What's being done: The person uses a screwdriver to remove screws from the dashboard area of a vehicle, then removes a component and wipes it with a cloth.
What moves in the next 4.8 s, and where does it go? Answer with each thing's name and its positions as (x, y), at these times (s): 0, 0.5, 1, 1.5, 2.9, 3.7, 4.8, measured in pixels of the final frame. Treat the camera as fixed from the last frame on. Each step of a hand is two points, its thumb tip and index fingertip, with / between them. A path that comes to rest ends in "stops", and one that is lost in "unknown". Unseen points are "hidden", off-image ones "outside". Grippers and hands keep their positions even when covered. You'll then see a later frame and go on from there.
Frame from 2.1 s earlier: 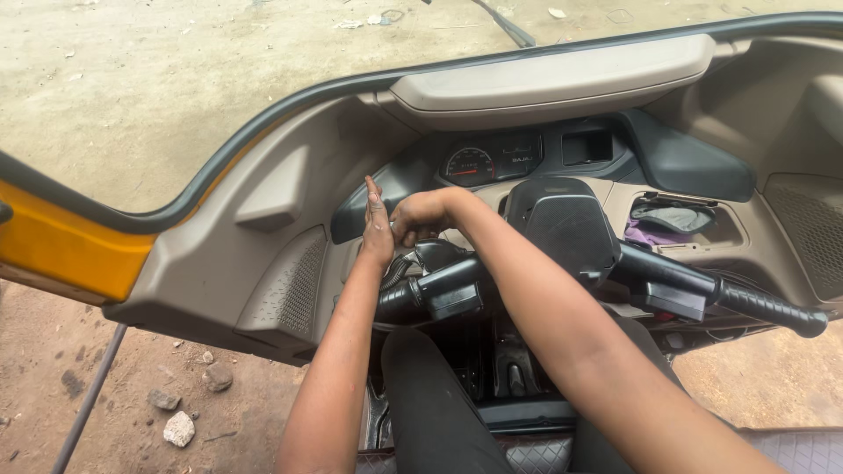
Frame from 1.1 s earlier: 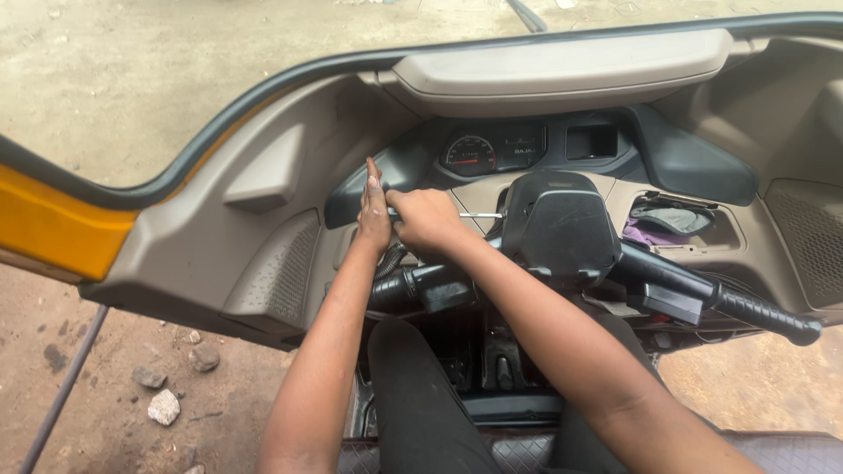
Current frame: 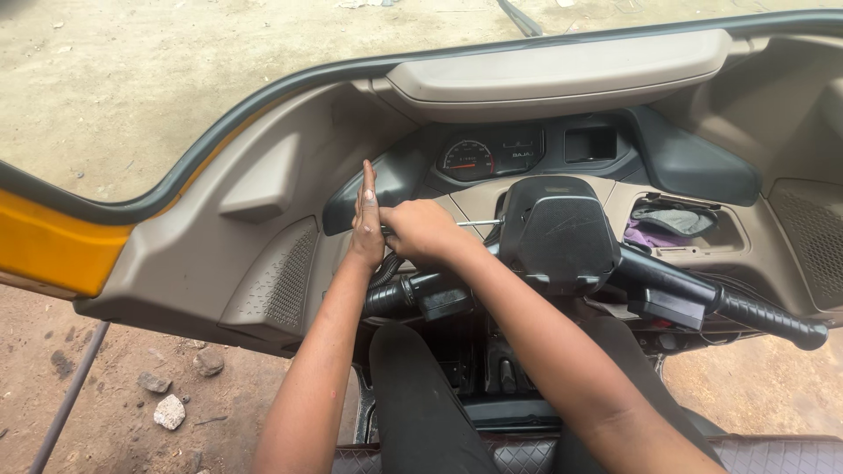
green-handled screwdriver: (443, 225) (434, 220) (440, 224) (433, 224) (673, 262) (783, 322) (752, 324)
black handlebar with centre cover: (558, 246) (558, 246) (558, 246) (558, 246) (541, 264) (533, 257) (518, 257)
left hand: (366, 190)/(364, 160) (362, 192)/(353, 167) (368, 193)/(361, 165) (359, 193)/(351, 167) (358, 266)/(354, 276) (370, 299)/(365, 313) (558, 333)/(563, 226)
right hand: (392, 243)/(385, 225) (387, 237)/(390, 243) (391, 245)/(389, 230) (377, 246)/(370, 226) (716, 185)/(699, 193) (722, 264)/(741, 261) (707, 276)/(728, 268)

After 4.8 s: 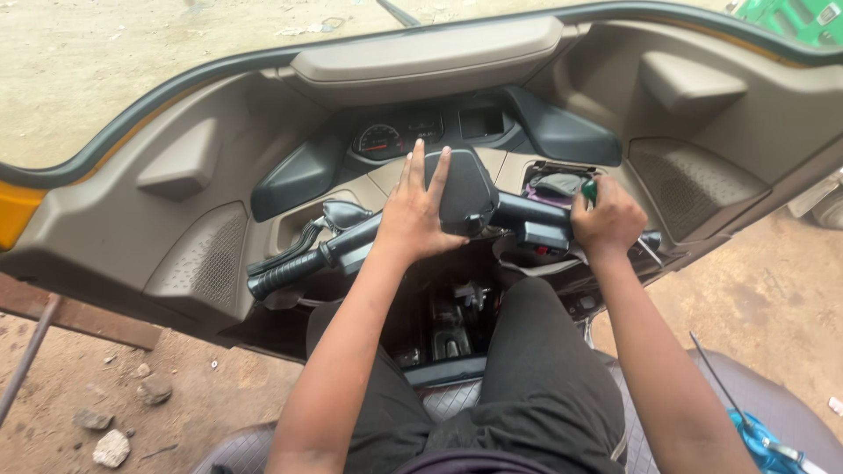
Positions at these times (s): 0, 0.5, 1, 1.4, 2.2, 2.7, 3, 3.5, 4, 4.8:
green-handled screwdriver: (622, 221) (624, 214) (628, 213) (633, 219) (607, 143) (553, 157) (546, 161) (543, 157) (545, 161) (552, 146)
black handlebar with centre cover: (449, 205) (450, 200) (454, 200) (455, 200) (455, 197) (454, 195) (454, 196) (455, 195) stops
left hand: (467, 243)/(449, 145) (471, 235)/(450, 141) (470, 234)/(459, 143) (469, 239)/(474, 151) (483, 238)/(463, 138) (484, 235)/(465, 136) (483, 234)/(464, 136) (484, 233)/(465, 137) (484, 233)/(465, 134) (561, 155)/(561, 143)
right hand: (585, 189)/(598, 180) (584, 184)/(598, 176) (586, 187)/(599, 178) (588, 190)/(600, 181) (594, 122)/(598, 127) (617, 130)/(594, 135) (609, 140)/(587, 143) (604, 131)/(585, 136) (601, 137)/(583, 142) (587, 123)/(572, 138)

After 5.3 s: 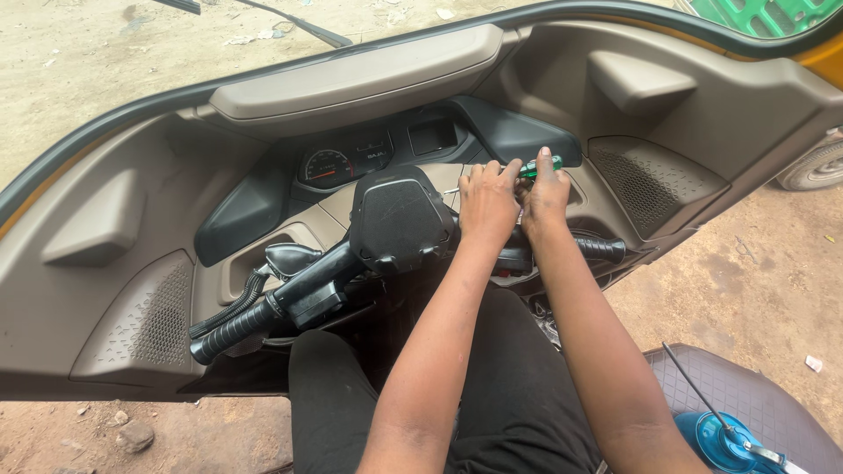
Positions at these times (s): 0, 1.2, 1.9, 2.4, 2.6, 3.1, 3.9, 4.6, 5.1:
left hand: (510, 195)/(517, 166) (507, 189)/(511, 167) (504, 193)/(507, 180) (522, 186)/(511, 183) (518, 191)/(510, 183) (512, 194)/(510, 176) (509, 188)/(511, 171) (528, 183)/(511, 171) (516, 183)/(513, 176)
right hand: (547, 150)/(536, 164) (542, 150)/(533, 164) (544, 140)/(537, 161) (541, 159)/(532, 173) (532, 196)/(527, 182) (527, 195)/(539, 191) (552, 158)/(540, 152) (555, 166)/(548, 165) (546, 186)/(540, 155)

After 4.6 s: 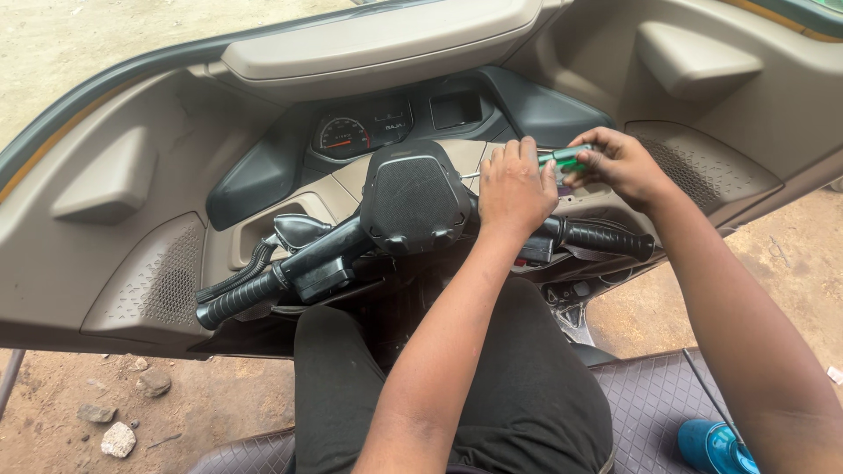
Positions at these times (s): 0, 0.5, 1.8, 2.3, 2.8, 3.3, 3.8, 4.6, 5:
green-handled screwdriver: (527, 165) (525, 160) (525, 158) (515, 162) (516, 166) (510, 158) (512, 161) stops
left hand: (549, 169)/(532, 154) (537, 168)/(534, 160) (531, 171)/(530, 142) (535, 167)/(524, 137) (538, 169)/(528, 164) (523, 165)/(520, 138) (519, 166)/(518, 133) (523, 168)/(523, 156) (523, 169)/(523, 156)
right hand: (581, 152)/(573, 150) (570, 173)/(566, 139) (574, 152)/(557, 135) (540, 146)/(547, 161) (561, 174)/(538, 149) (534, 149)/(539, 143) (535, 158)/(542, 145) (535, 175)/(529, 156) (534, 170)/(534, 152)

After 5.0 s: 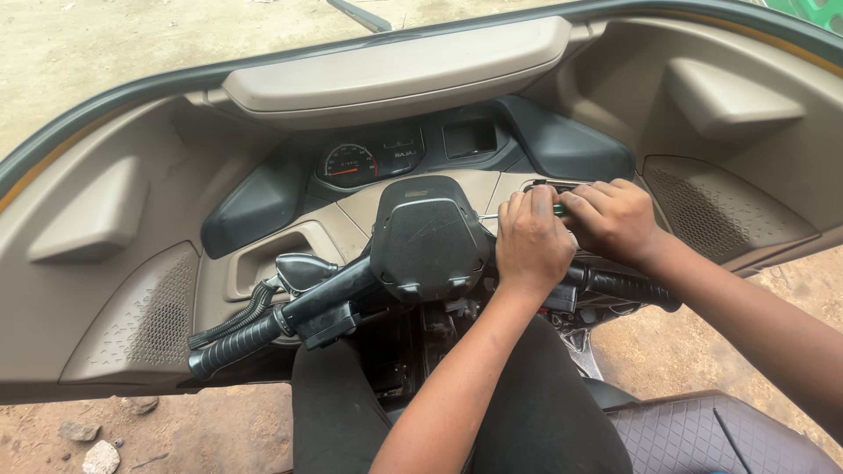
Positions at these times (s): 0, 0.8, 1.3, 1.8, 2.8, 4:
green-handled screwdriver: (537, 211) (541, 212) (543, 211) (539, 207) (534, 201) (578, 245)
black handlebar with centre cover: (428, 249) (428, 249) (428, 249) (428, 249) (428, 249) (427, 276)
left hand: (554, 217)/(555, 203) (554, 213)/(556, 205) (550, 225)/(550, 211) (548, 222)/(546, 212) (548, 209)/(544, 199) (468, 339)/(454, 218)
right hand: (563, 215)/(564, 197) (559, 216)/(554, 210) (563, 217)/(563, 194) (561, 214)/(575, 200) (545, 204)/(540, 187) (577, 256)/(599, 257)

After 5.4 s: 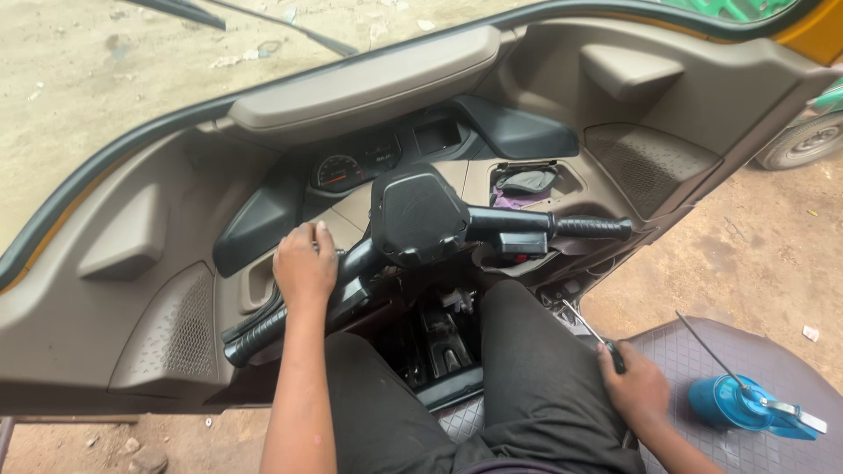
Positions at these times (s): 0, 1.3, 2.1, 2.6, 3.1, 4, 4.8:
green-handled screwdriver: (601, 340) (597, 273) (577, 172) (553, 113) (544, 97) (556, 93) (556, 200)
black handlebar with centre cover: (419, 221) (419, 226) (420, 223) (419, 211) (432, 212) (460, 237) (438, 212)
left hand: (317, 223)/(318, 234) (264, 294)/(266, 284) (271, 298)/(272, 323) (310, 330)/(319, 357) (366, 353)/(363, 378) (418, 384)/(403, 359) (471, 243)/(470, 226)
right hand: (599, 347)/(613, 348) (585, 278)/(597, 272) (573, 177)/(590, 174) (550, 123)/(567, 124) (550, 99)/(566, 101) (555, 85)/(582, 92) (559, 205)/(565, 191)

